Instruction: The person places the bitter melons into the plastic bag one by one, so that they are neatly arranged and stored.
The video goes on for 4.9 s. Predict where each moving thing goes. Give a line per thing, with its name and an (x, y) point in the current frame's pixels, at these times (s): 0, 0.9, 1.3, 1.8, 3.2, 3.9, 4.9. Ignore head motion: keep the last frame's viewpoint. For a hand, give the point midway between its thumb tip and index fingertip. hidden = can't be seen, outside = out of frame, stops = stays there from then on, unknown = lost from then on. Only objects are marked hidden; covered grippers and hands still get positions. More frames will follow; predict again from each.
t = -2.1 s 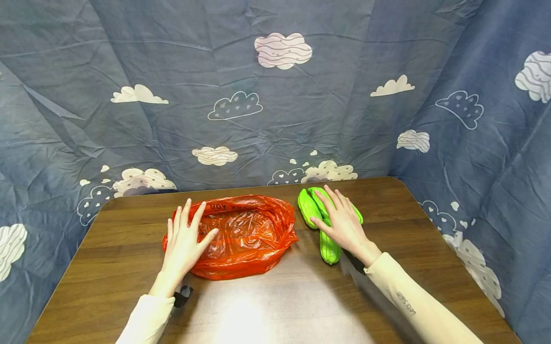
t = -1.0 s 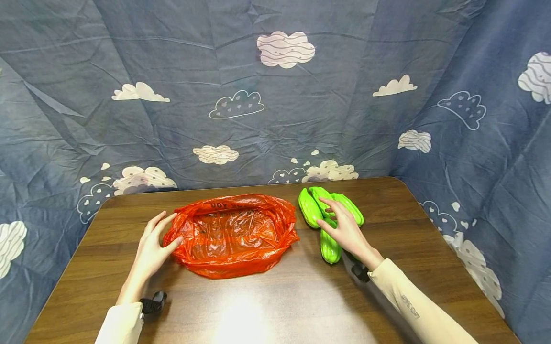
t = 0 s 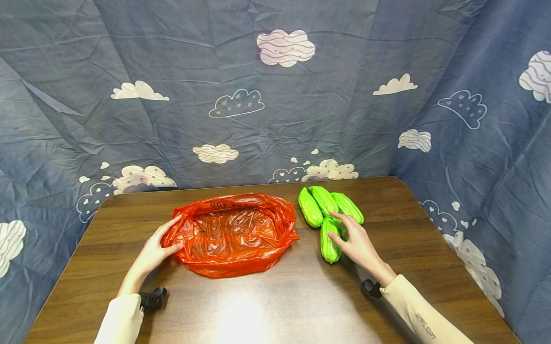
green bitter melon: (330, 241) (327, 244) (326, 245) (326, 244) (300, 225) (265, 222) (228, 231)
right hand: (337, 222) (332, 232) (332, 234) (332, 235) (308, 216) (273, 213) (236, 222)

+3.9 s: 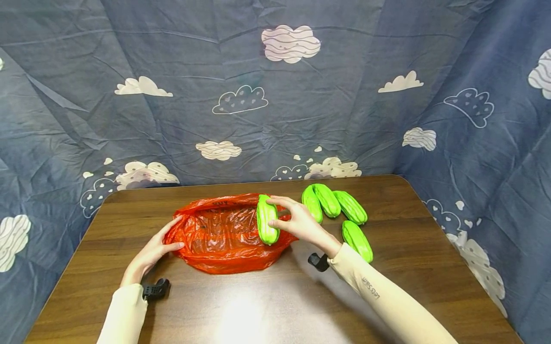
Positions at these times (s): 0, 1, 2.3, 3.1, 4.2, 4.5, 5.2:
green bitter melon: (268, 220) (231, 229) (203, 234) (197, 234) stops
right hand: (276, 211) (238, 219) (212, 225) (204, 224) (222, 218) (232, 214) (263, 203)

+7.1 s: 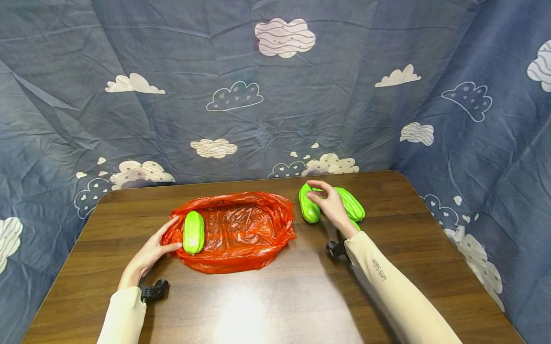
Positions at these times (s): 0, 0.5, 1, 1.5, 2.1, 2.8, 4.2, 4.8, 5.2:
green bitter melon: (309, 204) (308, 204) (306, 205) (306, 205) (306, 205) (306, 199) (275, 201) (258, 208) (249, 215)
right hand: (315, 188) (318, 193) (314, 198) (314, 199) (313, 201) (315, 195) (285, 196) (268, 204) (258, 211)

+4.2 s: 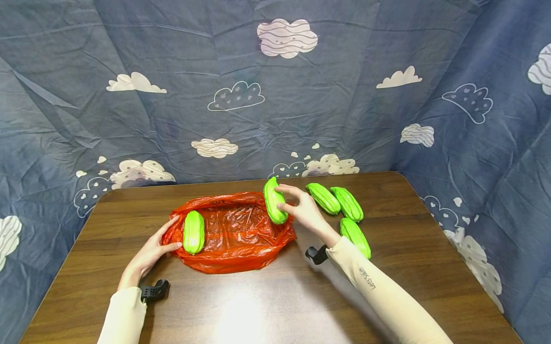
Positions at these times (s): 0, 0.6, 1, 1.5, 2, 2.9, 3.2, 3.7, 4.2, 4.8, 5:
green bitter melon: (275, 202) (259, 208) (249, 215) (236, 223) (224, 227) (212, 230) stops
right hand: (285, 196) (269, 204) (259, 212) (246, 219) (233, 223) (223, 225) (225, 230) (227, 227) (248, 218) (270, 208) (277, 206)

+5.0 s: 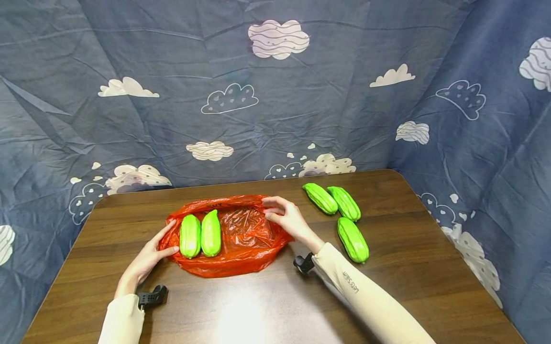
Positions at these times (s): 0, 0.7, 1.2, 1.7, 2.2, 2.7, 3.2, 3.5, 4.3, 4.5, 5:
green bitter melon: (320, 198) (320, 198) (320, 198) (320, 198) (320, 198) (319, 198) (315, 203) (314, 203) (309, 204) stops
right hand: (273, 207) (290, 202) (303, 196) (313, 191) (325, 187) (328, 189) (323, 194) (321, 196) (318, 199) (317, 200) (314, 202)

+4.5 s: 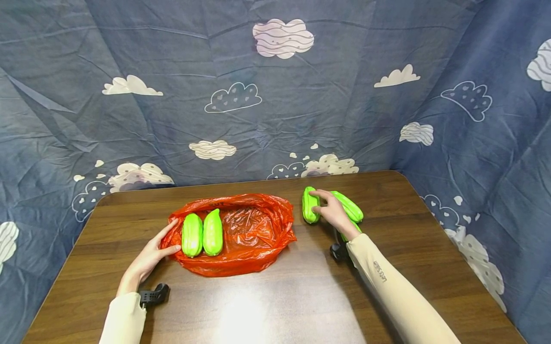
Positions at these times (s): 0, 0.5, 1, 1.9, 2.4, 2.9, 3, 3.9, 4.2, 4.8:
green bitter melon: (311, 204) (309, 207) (311, 204) (303, 195) (290, 200) (276, 206) (273, 208) (242, 228) (237, 230) (229, 234)
right hand: (319, 200) (316, 202) (319, 199) (312, 191) (299, 195) (286, 201) (282, 204) (251, 222) (246, 225) (238, 228)

